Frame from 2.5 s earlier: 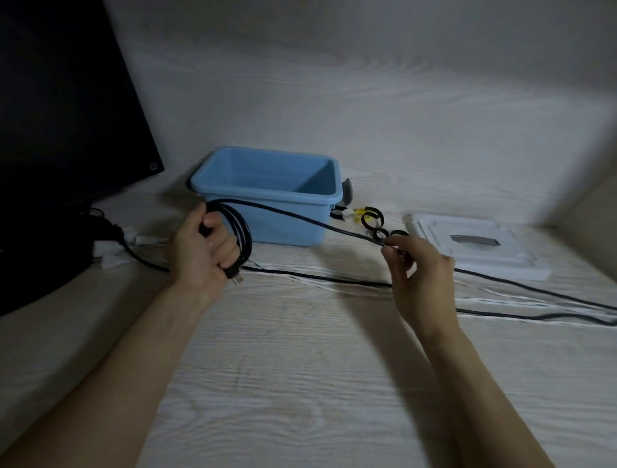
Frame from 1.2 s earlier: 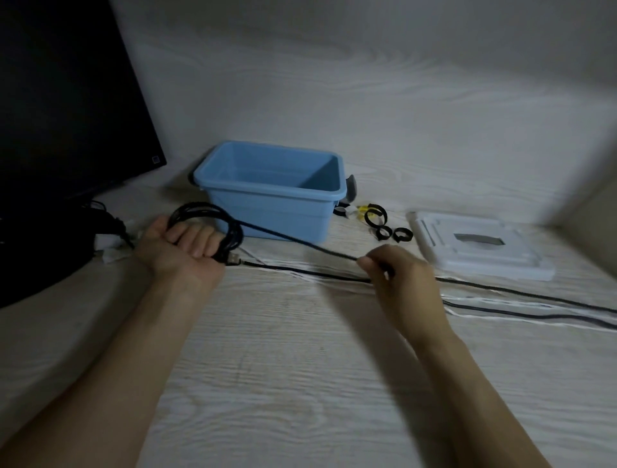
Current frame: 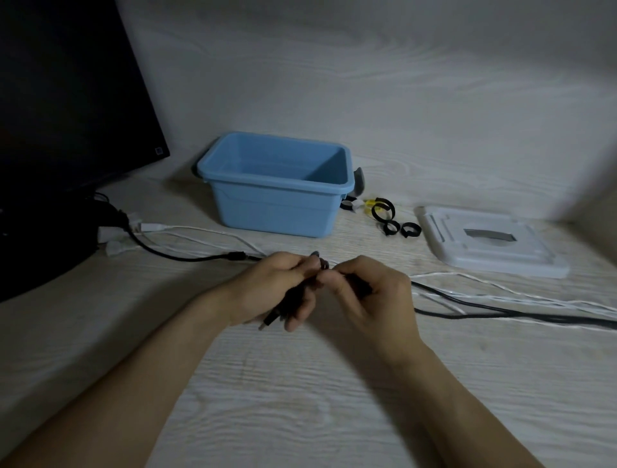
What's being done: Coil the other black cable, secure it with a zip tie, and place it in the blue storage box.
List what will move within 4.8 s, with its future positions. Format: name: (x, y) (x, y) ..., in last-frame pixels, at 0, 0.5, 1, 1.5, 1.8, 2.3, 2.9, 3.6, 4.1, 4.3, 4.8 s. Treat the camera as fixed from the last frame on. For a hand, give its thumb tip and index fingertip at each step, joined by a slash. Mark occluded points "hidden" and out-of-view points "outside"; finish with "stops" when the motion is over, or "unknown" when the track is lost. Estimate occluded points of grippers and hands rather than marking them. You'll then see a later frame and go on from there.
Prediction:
black USB cable: (304, 285) (298, 272) (270, 244) (301, 247) (318, 289) (315, 289) (300, 265) (249, 214) (249, 224) (249, 244) (236, 223)
left hand: (322, 258)/(315, 290) (299, 228)/(312, 256) (248, 206)/(259, 217) (317, 246)/(312, 254) (320, 244)/(310, 289) (314, 246)/(314, 276) (289, 228)/(274, 248) (209, 196)/(225, 208) (233, 190)/(238, 211) (248, 211)/(247, 231) (198, 192)/(207, 200)
right hand: (321, 270)/(325, 276) (342, 256)/(341, 260) (330, 329)/(345, 336) (318, 302)/(319, 310) (345, 253)/(341, 260) (339, 280)/(332, 264) (344, 262)/(340, 255) (360, 252)/(360, 259) (298, 285)/(300, 298) (402, 233)/(400, 266) (349, 270)/(369, 299)

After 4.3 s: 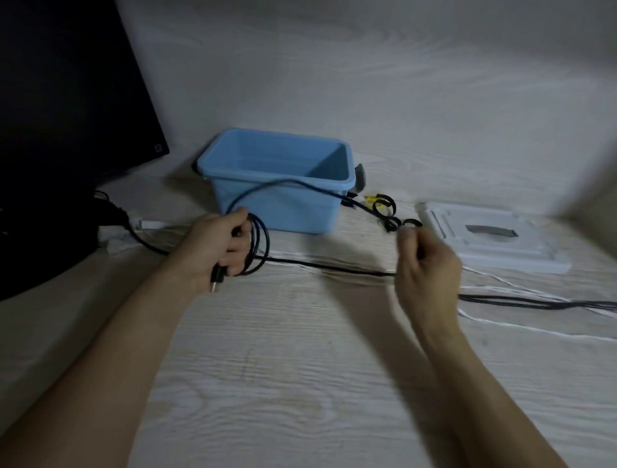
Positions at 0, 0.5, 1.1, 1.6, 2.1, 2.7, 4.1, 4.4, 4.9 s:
black USB cable: (251, 241) (237, 220) (288, 240) (307, 274) (317, 279) (327, 288) (237, 221) (267, 237) (316, 292)
left hand: (249, 208)/(248, 228) (198, 189)/(208, 197) (288, 266)/(304, 252) (307, 240)/(294, 272) (315, 234)/(306, 264) (327, 248)/(328, 270) (193, 195)/(213, 208) (257, 195)/(276, 232) (318, 240)/(310, 280)
right hand: (404, 229)/(402, 262) (351, 266)/(371, 295) (314, 278)/(312, 276) (346, 249)/(350, 263) (340, 258)/(325, 259) (350, 238)/(324, 269) (282, 333)/(292, 343) (278, 310)/(272, 304) (331, 256)/(328, 268)

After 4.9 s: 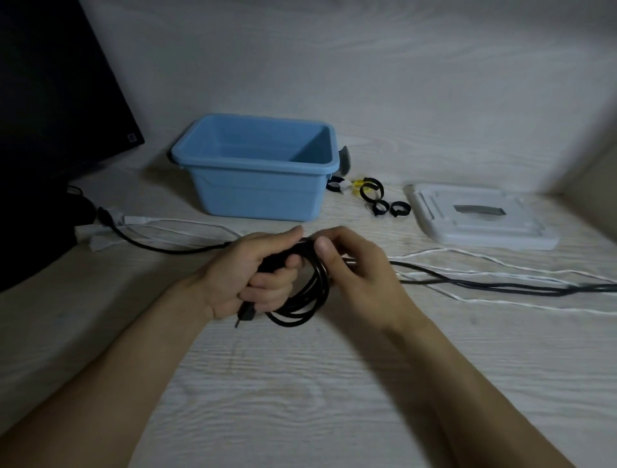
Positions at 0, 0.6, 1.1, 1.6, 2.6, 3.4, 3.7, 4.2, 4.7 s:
black USB cable: (301, 280) (305, 277) (292, 256) (301, 256) (289, 268) (226, 199) (233, 220) (295, 246) (291, 263)
left hand: (299, 226)/(293, 267) (304, 236)/(309, 271) (279, 212)/(275, 237) (288, 219)/(289, 246) (282, 241)/(290, 271) (187, 185)/(191, 195) (202, 179)/(211, 194) (304, 237)/(302, 267) (280, 209)/(266, 244)
right hand: (315, 242)/(313, 254) (317, 250)/(310, 254) (318, 244)/(311, 244) (329, 237)/(314, 221) (316, 248)/(307, 228) (332, 252)/(326, 249) (275, 312)/(262, 307) (300, 272)/(326, 251) (322, 242)/(307, 236)

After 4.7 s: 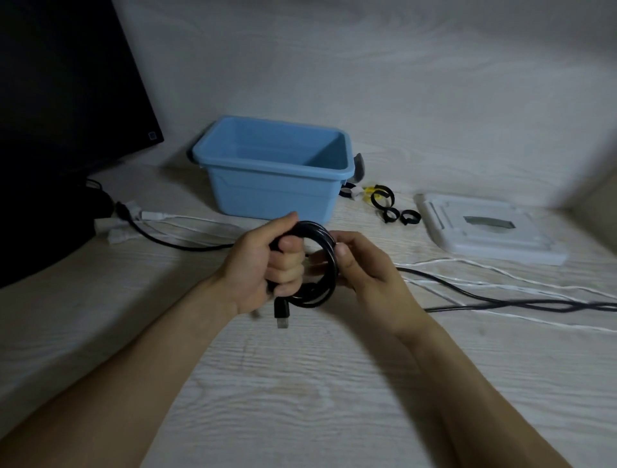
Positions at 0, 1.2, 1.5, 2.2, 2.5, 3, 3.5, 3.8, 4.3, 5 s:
black USB cable: (307, 264) (296, 224) (316, 293) (326, 284) (336, 284) (320, 269) (249, 221) (246, 228) (297, 227) (293, 233)
left hand: (298, 212)/(283, 245) (317, 235)/(322, 246) (340, 246)/(366, 291) (319, 225)/(308, 268) (326, 236)/(330, 270) (300, 223)/(293, 251) (212, 204)/(221, 220) (212, 196)/(236, 208) (313, 232)/(323, 240) (260, 190)/(269, 226)
right hand: (337, 246)/(321, 240) (312, 268)/(303, 260) (327, 273)/(364, 260) (345, 278)/(323, 274) (352, 233)/(344, 270) (333, 239)/(325, 264) (361, 248)/(362, 248) (321, 287)/(301, 269) (326, 260)/(329, 243) (350, 248)/(352, 241)

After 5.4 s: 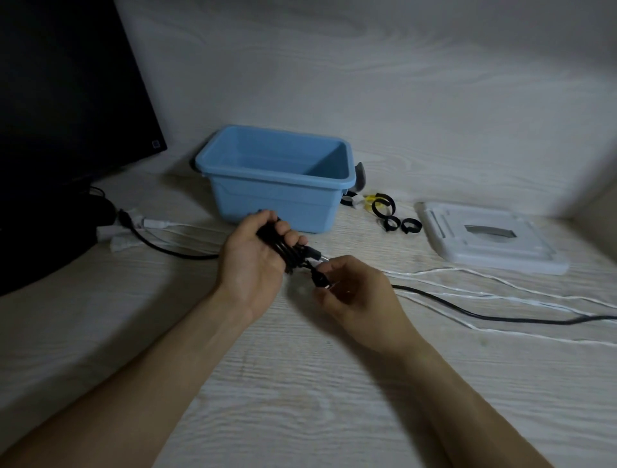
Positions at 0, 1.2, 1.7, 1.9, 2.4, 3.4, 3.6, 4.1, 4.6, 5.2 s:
black USB cable: (284, 248) (323, 276) (311, 253) (303, 251) (294, 242) (320, 303) (331, 291) (334, 289) (318, 280) (315, 277)
left hand: (270, 207)/(277, 218) (317, 225)/(339, 255) (312, 224)/(321, 242) (299, 215)/(311, 244) (287, 204)/(299, 229) (313, 241)/(324, 281) (326, 242)/(338, 263) (328, 250)/(334, 275) (308, 236)/(304, 262) (304, 235)/(309, 263)
right hand: (316, 289)/(318, 274) (317, 280)/(328, 251) (314, 277)/(337, 241) (316, 274)/(323, 265) (316, 271)/(324, 266) (303, 281)/(304, 264) (326, 261)/(326, 254) (346, 243)/(332, 259) (410, 241)/(404, 226) (434, 230)/(424, 231)

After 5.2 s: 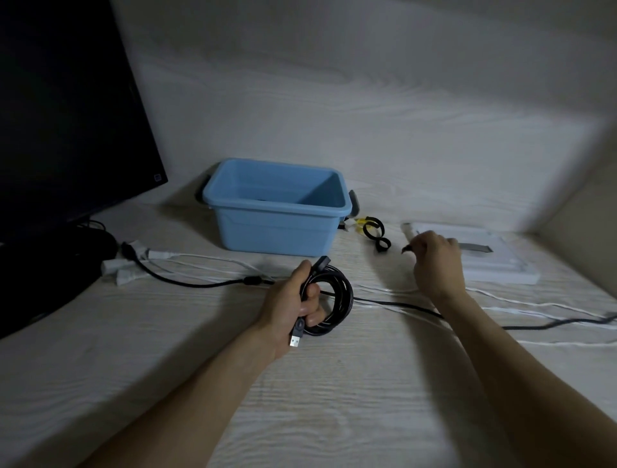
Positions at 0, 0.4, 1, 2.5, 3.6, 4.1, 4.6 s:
black USB cable: (324, 299) (327, 299) (336, 287) (339, 285) (338, 303) (339, 303) (341, 292)
small black cable tie: (408, 249) (336, 283) (349, 295) (346, 298) (344, 301) (350, 296) (354, 298)
left hand: (310, 260)/(319, 286) (316, 259)/(328, 297) (328, 269)/(342, 308) (336, 278)/(331, 298) (338, 278)/(346, 304) (343, 281)/(353, 297) (341, 289)/(343, 309)
right hand: (421, 249)/(413, 250) (337, 285)/(337, 284) (342, 300)/(336, 298) (339, 303)/(341, 295) (339, 297)/(346, 294) (348, 292)/(345, 285) (352, 301)/(351, 311)

